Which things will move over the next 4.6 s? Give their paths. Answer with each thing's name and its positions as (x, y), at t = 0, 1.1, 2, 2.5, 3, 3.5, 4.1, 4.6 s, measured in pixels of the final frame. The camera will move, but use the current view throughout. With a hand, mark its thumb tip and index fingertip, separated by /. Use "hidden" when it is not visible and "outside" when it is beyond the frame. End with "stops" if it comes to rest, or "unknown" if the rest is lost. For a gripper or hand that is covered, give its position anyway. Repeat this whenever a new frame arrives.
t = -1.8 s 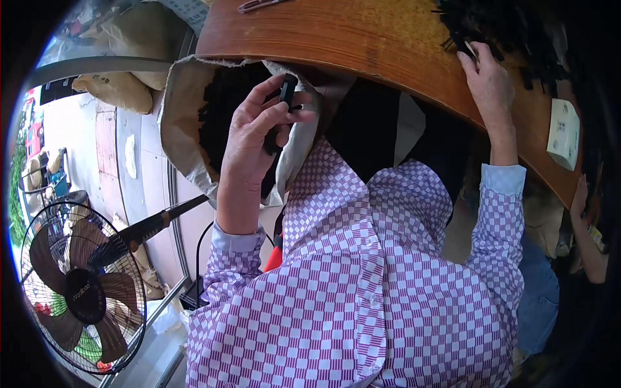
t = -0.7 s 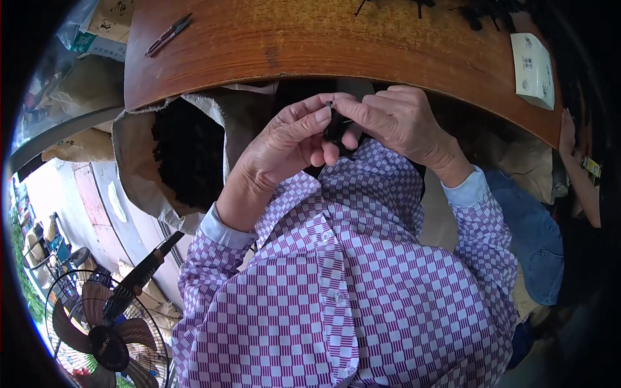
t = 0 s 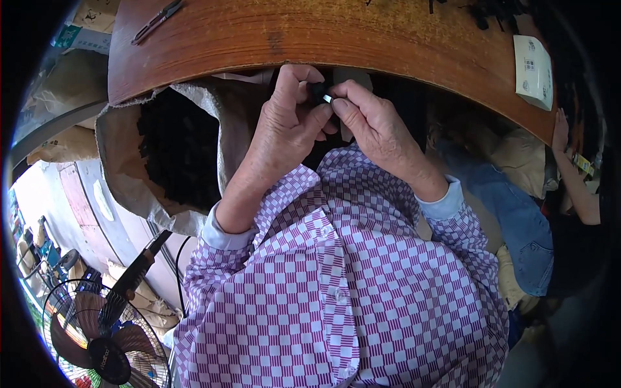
small metal blade: (328, 99) (394, 81) (355, 82) (331, 89) (340, 86) (479, 18) (368, 103) (345, 94)
black plastic part: (318, 92) (340, 83) (334, 98) (327, 83) (335, 88) (353, 108) (310, 139) (294, 151)
black plastic part: hidden hidden hidden hidden (494, 21) (480, 16) (347, 114) (300, 106)
left hand: (329, 108)/(318, 80) (332, 77)/(341, 54) (337, 110)/(340, 73) (329, 98)/(331, 64) (329, 99)/(342, 66) (349, 108)/(353, 78) (317, 87)/(354, 95) (319, 107)/(316, 85)
right hand: (335, 104)/(329, 102) (383, 92)/(368, 86) (349, 93)/(337, 82) (342, 89)/(324, 71) (348, 88)/(332, 71) (468, 19)/(485, 18) (366, 119)/(349, 93) (344, 110)/(339, 85)

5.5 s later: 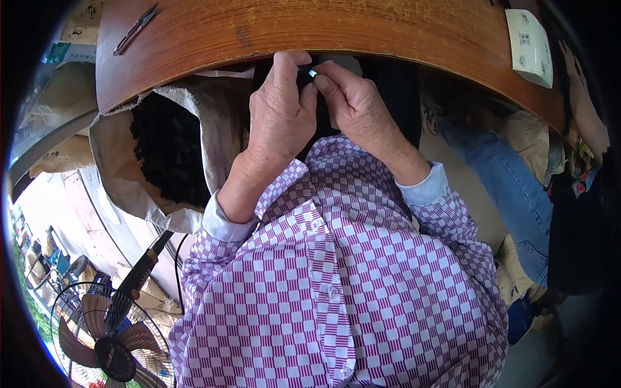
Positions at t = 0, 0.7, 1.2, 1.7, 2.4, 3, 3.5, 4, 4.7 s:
small metal blade: (312, 74) (342, 57) (327, 65) (304, 75) outside outside (317, 90) (317, 76) (315, 79)
black plastic part: (304, 78) (312, 84) (294, 93) (290, 71) hidden hidden hidden hidden hidden
black plastic part: outside outside outside outside outside outside (295, 97) (287, 81) (309, 77)
left hand: (309, 84)/(302, 59) (300, 78)/(314, 52) (314, 96)/(314, 66) (300, 88)/(299, 58) (148, 140)/(141, 126) (237, 49)/(263, 37) (267, 78)/(315, 68) (295, 89)/(295, 62) (311, 86)/(312, 63)
right hand: (318, 81)/(309, 79) (332, 73)/(321, 67) (316, 82)/(307, 73) (308, 79)/(295, 61) outside (392, 13)/outside (329, 90)/(298, 69) (318, 86)/(319, 75) (320, 87)/(319, 86)

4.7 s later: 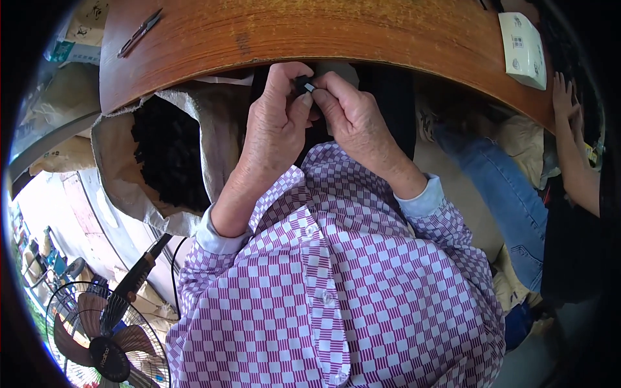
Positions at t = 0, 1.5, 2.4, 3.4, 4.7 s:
small metal blade: (310, 87) (335, 93) (290, 97) outside (303, 85)
black plastic part: (303, 85) (316, 117) (291, 94) hidden hidden
black plastic part: hidden hidden hidden outside (302, 71)
left hand: (306, 95)/(306, 73) (314, 124)/(327, 92) (288, 109)/(291, 79) (253, 83)/(243, 52) (300, 97)/(293, 68)
right hand: (314, 95)/(313, 95) (325, 111)/(314, 104) (297, 101)/(282, 81) outside (310, 89)/(307, 95)

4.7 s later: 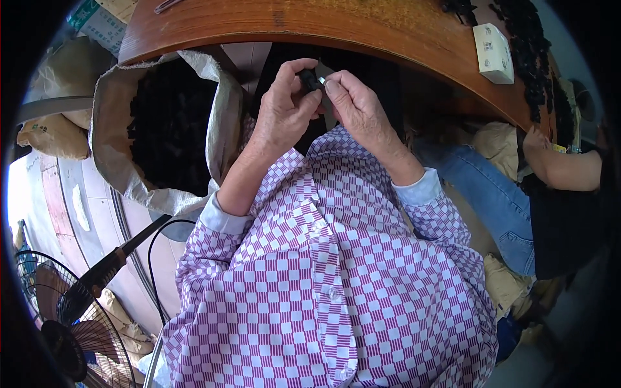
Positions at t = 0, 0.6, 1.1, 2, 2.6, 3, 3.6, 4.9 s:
small metal blade: (322, 81) (318, 83) (337, 76) (334, 71) (317, 80) (311, 61) outside (327, 71)
black plastic part: (309, 81) (305, 84) (288, 71) (319, 88) (311, 79) (301, 73) (302, 100) hidden
black plastic part: hidden hidden hidden hidden hidden hidden outside (318, 74)
left hand: (316, 92)/(314, 65) (313, 97)/(313, 76) (309, 67)/(312, 53) (322, 101)/(327, 74) (312, 92)/(317, 62) (306, 85)/(309, 56) (311, 71)/(316, 73) (331, 83)/(323, 62)
right hand: (330, 83)/(323, 91) (322, 90)/(317, 90) (344, 82)/(332, 80) (328, 85)/(318, 81) (322, 84)/(308, 69) (321, 62)/(311, 62) outside (335, 77)/(329, 79)

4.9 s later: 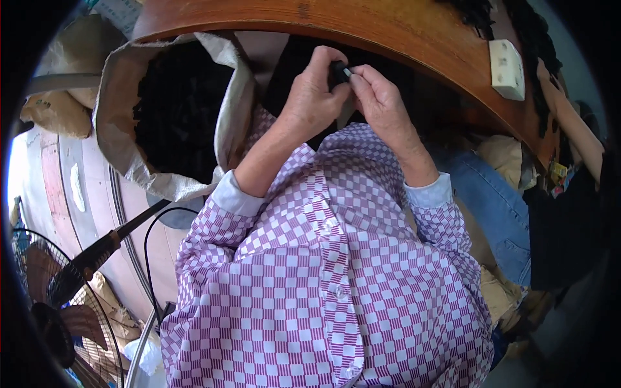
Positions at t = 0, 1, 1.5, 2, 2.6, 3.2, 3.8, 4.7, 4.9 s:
small metal blade: (347, 72) (386, 66) (384, 75) (351, 72) (353, 73) (348, 74) (341, 42) (400, 29) (396, 38)
black plastic part: (338, 74) (359, 73) (367, 88) (345, 68) (356, 68) (349, 69) hidden hidden hidden
black plastic part: hidden hidden hidden hidden hidden hidden hidden (383, 29) (376, 55)
left hand: (349, 84)/(344, 63) (352, 72)/(361, 59) (368, 92)/(374, 77) (343, 82)/(346, 61) (344, 82)/(350, 64) (342, 83)/(348, 62) (251, 61)/(254, 41) (356, 11)/(368, 26) (360, 27)/(382, 42)
right hand: (354, 78)/(348, 80) (378, 72)/(372, 69) (376, 82)/(364, 76) (359, 76)/(344, 64) (358, 77)/(347, 63) (354, 80)/(340, 71) (343, 45)/(335, 35) (397, 37)/(394, 14) (384, 62)/(376, 35)

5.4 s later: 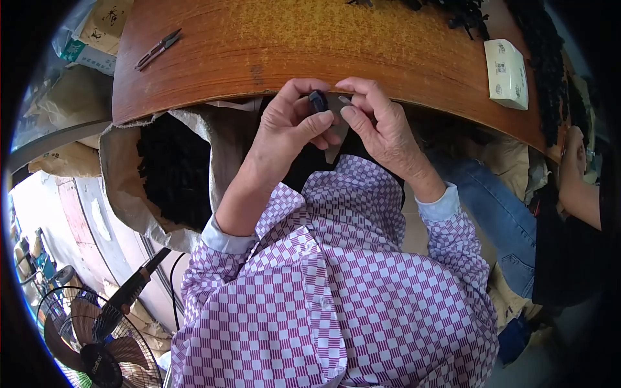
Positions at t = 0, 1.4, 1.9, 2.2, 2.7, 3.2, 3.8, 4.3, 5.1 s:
small metal blade: (344, 100) (357, 79) (351, 90) (335, 86) (303, 97) (305, 99) outside (357, 45) (303, 71)
black plastic part: (318, 103) (316, 100) (330, 119) (316, 105) (299, 93) (302, 95) (303, 95) (301, 78) hidden
black plastic part: hidden hidden hidden hidden hidden hidden hidden (316, 35) (296, 67)
left hand: (329, 112)/(328, 91) (311, 97)/(321, 69) (329, 114)/(343, 85) (325, 120)/(330, 86) (303, 108)/(300, 76) (303, 110)/(303, 75) (295, 84)/(306, 75) (325, 62)/(298, 29) (304, 81)/(299, 52)
right hand: (345, 112)/(340, 89) (349, 90)/(336, 85) (343, 105)/(324, 101) (322, 102)/(314, 95) (309, 100)/(296, 95) (311, 100)/(296, 95) outside (345, 54)/(352, 55) (309, 72)/(299, 65)

